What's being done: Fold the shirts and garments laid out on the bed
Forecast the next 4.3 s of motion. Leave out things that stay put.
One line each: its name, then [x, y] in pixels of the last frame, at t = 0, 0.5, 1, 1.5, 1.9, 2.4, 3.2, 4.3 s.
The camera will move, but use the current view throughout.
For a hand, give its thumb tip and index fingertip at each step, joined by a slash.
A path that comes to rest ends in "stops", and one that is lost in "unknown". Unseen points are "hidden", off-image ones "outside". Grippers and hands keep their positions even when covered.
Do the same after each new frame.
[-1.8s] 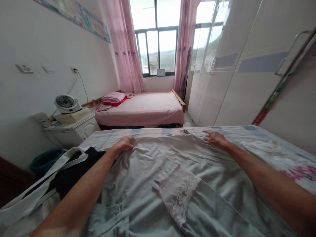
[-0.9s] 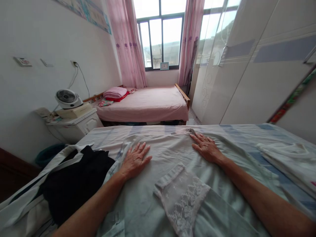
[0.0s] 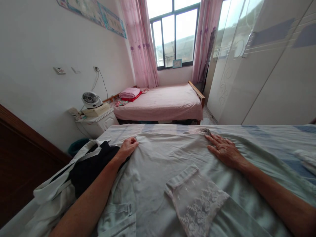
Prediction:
pale green shirt with lace cuffs: [185, 179] [185, 180] [185, 178] [183, 180] [185, 181] [188, 187] [190, 183] [191, 214]
left hand: [139, 143]/[137, 145] [132, 141]/[131, 134] [145, 149]/[144, 141] [145, 148]/[144, 140] [149, 136]/[155, 131] [148, 139]/[153, 134] [141, 138]/[145, 136] [129, 155]/[132, 154]
right hand: [209, 146]/[206, 137] [209, 146]/[206, 137] [208, 146]/[205, 137] [237, 142]/[234, 137] [218, 132]/[217, 126] [205, 189]/[195, 182] [242, 144]/[234, 139] [269, 183]/[256, 173]

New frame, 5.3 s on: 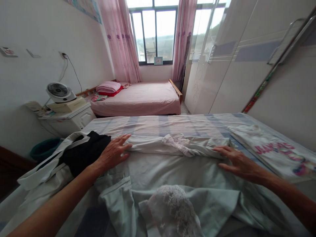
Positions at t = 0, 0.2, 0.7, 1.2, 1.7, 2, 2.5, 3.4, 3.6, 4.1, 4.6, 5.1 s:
pale green shirt with lace cuffs: [170, 174] [171, 175] [168, 176] [167, 175] [170, 174] [174, 176] [176, 177] [173, 176] [173, 178] [175, 176] [175, 173] [177, 179]
left hand: [128, 153]/[132, 148] [128, 145]/[130, 145] [129, 146]/[130, 146] [130, 136]/[131, 135] [169, 146]/[166, 147] [179, 159]/[179, 156] [212, 187]/[207, 183] [176, 163]/[178, 161] [189, 171]/[189, 171] [193, 170]/[189, 173] [184, 164]/[187, 152] [160, 173]/[163, 164]
right hand: [220, 162]/[211, 150] [224, 154]/[218, 151] [233, 156]/[223, 152] [222, 139]/[220, 139] [214, 159]/[211, 155] [219, 162]/[211, 153] [222, 162]/[214, 159] [220, 150]/[216, 153] [220, 150]/[217, 153] [222, 147]/[218, 149] [222, 149]/[216, 151] [225, 157]/[221, 156]

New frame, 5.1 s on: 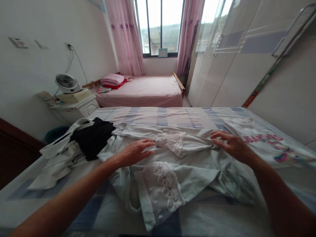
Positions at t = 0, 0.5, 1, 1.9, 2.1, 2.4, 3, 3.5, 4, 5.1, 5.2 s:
pale green shirt with lace cuffs: [169, 159] [166, 160] [164, 162] [162, 150] [163, 148] [164, 149] [172, 161] [175, 158] [174, 157] [169, 157] [170, 156]
left hand: [153, 152]/[157, 146] [104, 177]/[125, 165] [117, 173]/[130, 171] [114, 151]/[110, 154] unknown
right hand: [212, 141]/[209, 141] [193, 199]/[182, 183] [196, 191]/[190, 187] [236, 166]/[233, 166] [233, 175]/[235, 173] [247, 165]/[242, 165] [271, 182]/[271, 182] [263, 190]/[261, 185] unknown

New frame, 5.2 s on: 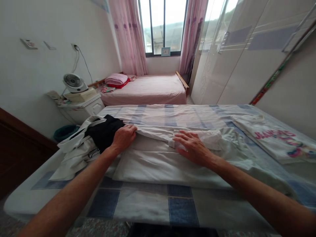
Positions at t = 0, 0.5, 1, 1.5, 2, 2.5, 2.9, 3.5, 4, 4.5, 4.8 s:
pale green shirt with lace cuffs: [180, 151] [181, 149] [182, 150] [182, 151] [175, 153] [178, 154] [177, 157] [179, 155] [175, 154] [176, 156] [178, 155]
left hand: [134, 132]/[136, 131] [132, 131]/[136, 128] [159, 155]/[164, 147] [140, 141]/[138, 140] [134, 134]/[135, 131] [174, 147]/[176, 140] [175, 148]/[177, 140] [176, 142]/[178, 143] [164, 133]/[166, 129] [144, 128]/[145, 124] [137, 138]/[139, 133]
right hand: [178, 148]/[173, 140] [171, 136]/[171, 137] [172, 138]/[171, 139] [173, 145]/[173, 146] [205, 133]/[207, 128] [232, 153]/[228, 155] [236, 163]/[227, 160] [244, 147]/[240, 144] [226, 137]/[219, 129] [224, 137]/[221, 131] [223, 144]/[218, 136]

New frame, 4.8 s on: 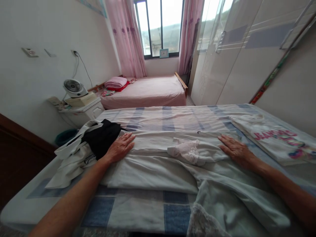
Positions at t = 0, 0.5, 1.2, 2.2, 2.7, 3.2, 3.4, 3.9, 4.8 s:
left hand: [134, 142]/[137, 137] [164, 148]/[162, 146] [187, 133]/[191, 131] [168, 139]/[170, 139] [186, 154]/[189, 152] [198, 163]/[197, 166] [192, 161]/[192, 154] [159, 175]/[166, 170] [171, 172]/[176, 161]
right hand: [222, 146]/[217, 137] [217, 144]/[215, 143] [212, 138]/[206, 140] [203, 135]/[201, 135] [202, 137]/[197, 132] unknown

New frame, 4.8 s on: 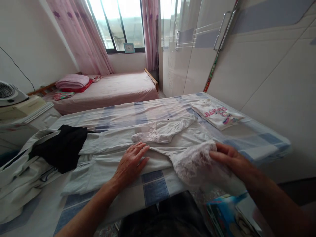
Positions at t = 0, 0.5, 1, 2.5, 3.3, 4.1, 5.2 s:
pale green shirt with lace cuffs: [147, 147] [149, 147] [150, 147] [155, 145] [154, 148] [154, 147] [153, 151]
left hand: [147, 158]/[150, 148] [135, 150]/[137, 146] [127, 150]/[129, 145] [96, 160]/[99, 156] [164, 119]/[162, 116] [159, 113]/[159, 114] [111, 138]/[111, 130]
right hand: [208, 156]/[199, 151] [192, 114]/[188, 116] [206, 139]/[209, 144] [209, 135]/[205, 134] [192, 137]/[189, 138] [193, 137]/[191, 138] [190, 120]/[194, 121]

